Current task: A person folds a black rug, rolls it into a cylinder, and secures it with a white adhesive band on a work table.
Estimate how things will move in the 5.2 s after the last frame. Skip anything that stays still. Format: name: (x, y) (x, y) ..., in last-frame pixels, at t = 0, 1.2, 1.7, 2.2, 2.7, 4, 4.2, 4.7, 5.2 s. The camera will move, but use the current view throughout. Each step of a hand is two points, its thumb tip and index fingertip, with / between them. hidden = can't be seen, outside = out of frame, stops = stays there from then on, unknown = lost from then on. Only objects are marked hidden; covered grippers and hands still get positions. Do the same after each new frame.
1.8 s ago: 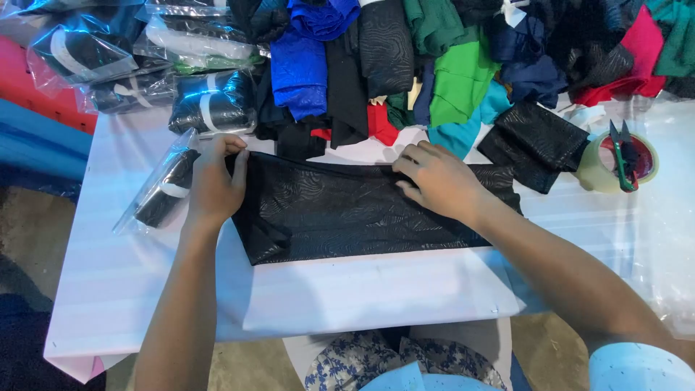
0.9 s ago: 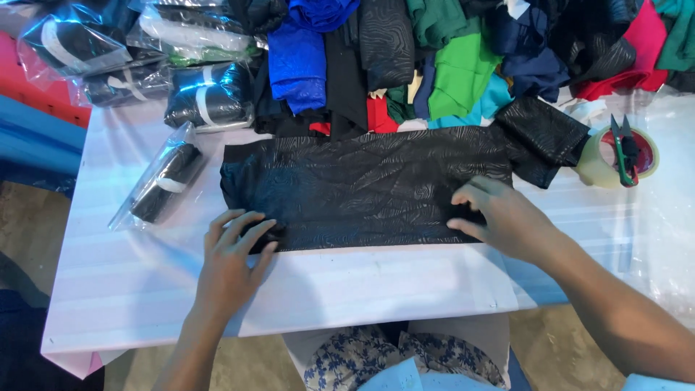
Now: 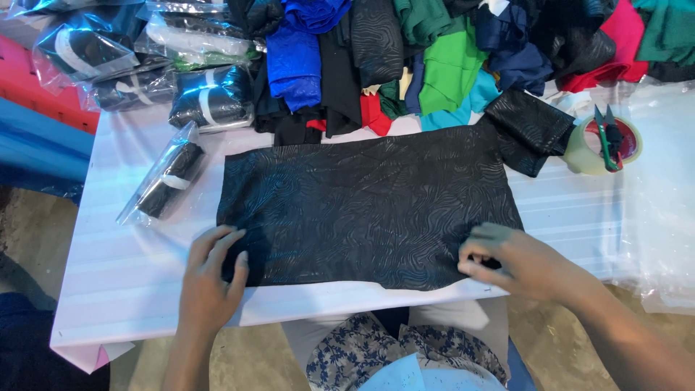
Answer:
black patterned fabric piece: (527, 130) (527, 130) (521, 124) (539, 113) (465, 111) (294, 216) (291, 218) (329, 214) (335, 213)
left hand: (242, 253)/(241, 231) (458, 182)/(468, 147) (482, 193)/(491, 144) (485, 173)/(492, 121) (441, 146)/(446, 106) (263, 198)/(275, 165) (282, 234)/(293, 200) stops
right hand: (462, 267)/(469, 273) (442, 273)/(437, 241) (523, 145)/(536, 124) (583, 89)/(593, 75) (497, 97)/(479, 91) (338, 224)/(332, 204) (317, 240)/(292, 235) (392, 205)/(414, 205) (392, 224)/(389, 225)

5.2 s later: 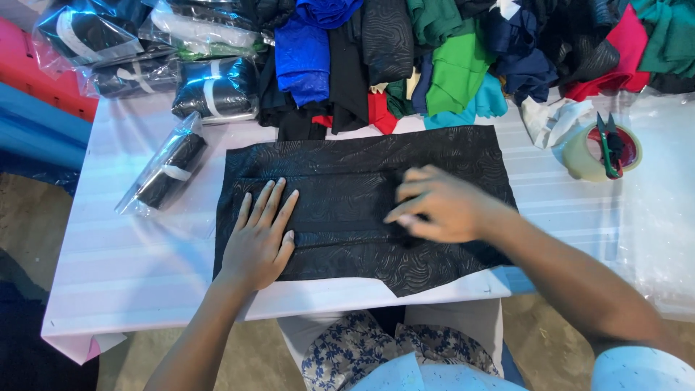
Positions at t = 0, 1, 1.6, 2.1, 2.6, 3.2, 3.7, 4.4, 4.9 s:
black patterned fabric piece: (342, 209) (376, 198) (378, 202) (379, 206) (382, 187) (381, 186) (378, 196) (372, 196) (372, 198)
left hand: (292, 229)/(300, 193) (296, 230)/(299, 190) (295, 233)/(298, 205) (279, 204)/(279, 199) (277, 136)/(276, 128) (313, 229)/(308, 205) (317, 235)/(324, 234) (282, 242)/(300, 247) (294, 245)/(310, 225)
right hand: (401, 221)/(396, 222) (535, 174)/(500, 151) (489, 219)/(484, 201) (497, 177)/(492, 171) (476, 133)/(478, 116) (436, 241)/(431, 218) (390, 254)/(388, 222) (309, 245)/(317, 241) (309, 266)/(305, 260)

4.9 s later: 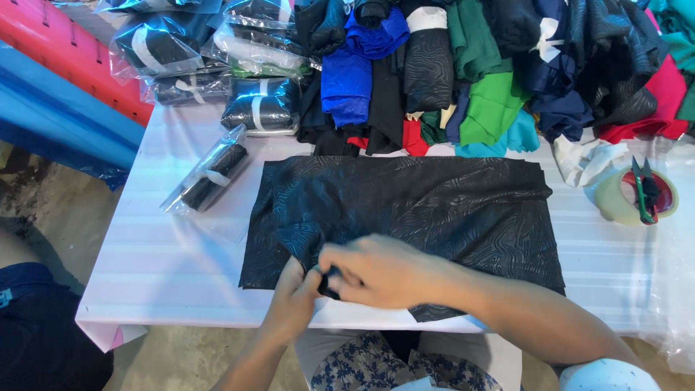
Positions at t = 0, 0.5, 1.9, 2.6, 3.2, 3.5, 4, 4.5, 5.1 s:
black patterned fabric piece: (402, 223) (406, 224) (238, 169) (397, 246) (402, 250) (404, 251) (401, 253) (394, 251) (397, 226)
left hand: (322, 261)/(338, 242) (374, 266)/(385, 253) (240, 315)/(265, 309) (469, 314)/(472, 290) (286, 256)/(278, 238) (282, 258)/(278, 254) (271, 259)/(268, 259) (249, 224)/(253, 227) (277, 162)/(271, 146)
right hand: (336, 283)/(333, 276) (333, 251)/(333, 244) unknown

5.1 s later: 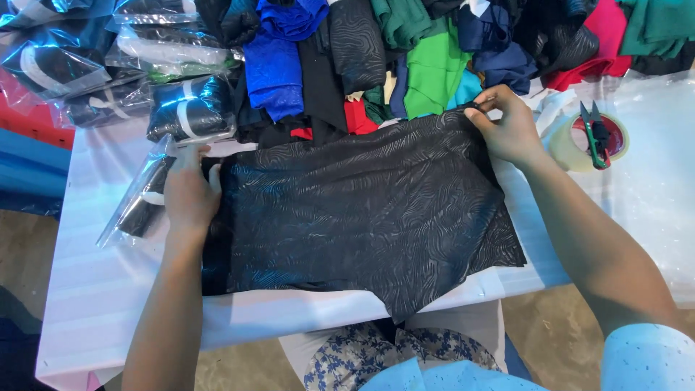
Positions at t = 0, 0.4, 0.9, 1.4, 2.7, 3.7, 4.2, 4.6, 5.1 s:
black patterned fabric piece: (500, 244) (500, 244) hidden hidden hidden (377, 210) hidden hidden hidden
black patterned fabric piece: (358, 212) (364, 211) (367, 213) (361, 211) (361, 215) (375, 207) (375, 205) (377, 203) (380, 210)
left hand: (220, 166)/(208, 151) (307, 231)/(300, 191) (305, 235)/(297, 189) (399, 316)/(402, 296) (227, 170)/(225, 153) (246, 184)/(243, 171) (249, 184)/(235, 153) (313, 276)/(301, 223) (268, 221)/(256, 197)
right hand: (470, 110)/(480, 101) (485, 182)/(490, 158) (503, 171)/(493, 169) (501, 204)/(486, 185) (469, 139)/(475, 122) (480, 120)/(478, 114) (453, 148)/(466, 114) (410, 322)/(388, 261) (414, 335)/(390, 273)

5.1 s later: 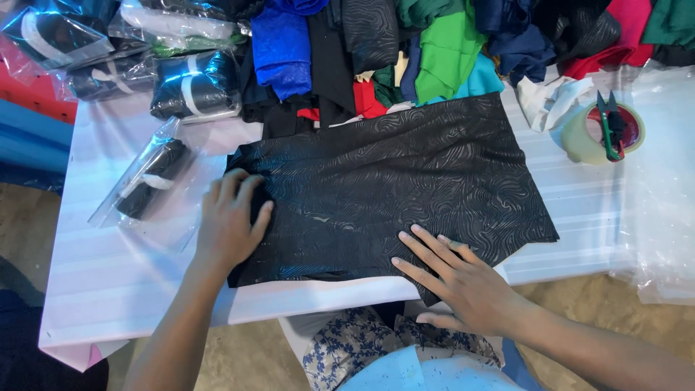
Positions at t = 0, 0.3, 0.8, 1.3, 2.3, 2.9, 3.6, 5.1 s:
black patterned fabric piece: (386, 195) (389, 199) (385, 204) (381, 204) (373, 205) (380, 205) (385, 207) (389, 204)
left hand: (271, 203)/(259, 178) (261, 181)/(231, 154) (303, 226)/(298, 185) (310, 224)/(294, 182) (305, 245)/(283, 192) (307, 192)/(290, 155) (260, 171)/(258, 157) (237, 164)/(243, 160)
right hand: (415, 321)/(393, 259) (417, 329)/(393, 265) (545, 180)/(546, 175) (540, 234)/(555, 245) (465, 217)/(484, 156) (414, 194)/(413, 145) (476, 132)/(477, 115) (499, 113)/(492, 105)

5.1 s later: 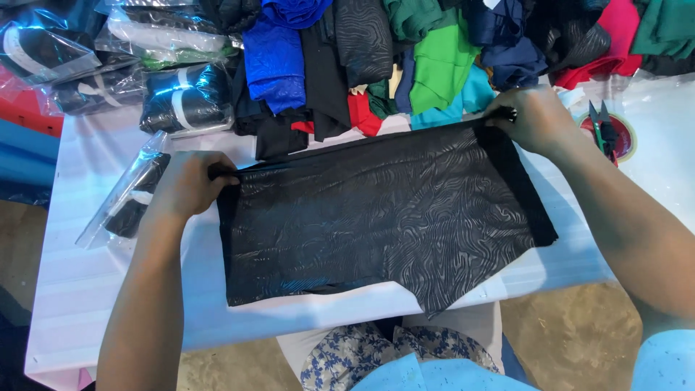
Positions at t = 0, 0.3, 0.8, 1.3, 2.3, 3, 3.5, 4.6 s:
black patterned fabric piece: (386, 217) (383, 211) (377, 186) (360, 126) (381, 239) stops
black patterned fabric piece: (386, 215) (383, 209) (377, 184) (360, 124) (381, 239) stops
left hand: (230, 178)/(235, 174) (236, 166)/(235, 166) (203, 158)/(206, 161) (119, 202)/(121, 189) (272, 225)/(259, 187) (237, 202)/(228, 193) (235, 197)/(230, 177) (378, 152)/(386, 141)
right hand: (492, 122)/(485, 114) (481, 121)/(477, 110) (509, 89)/(514, 88) unknown

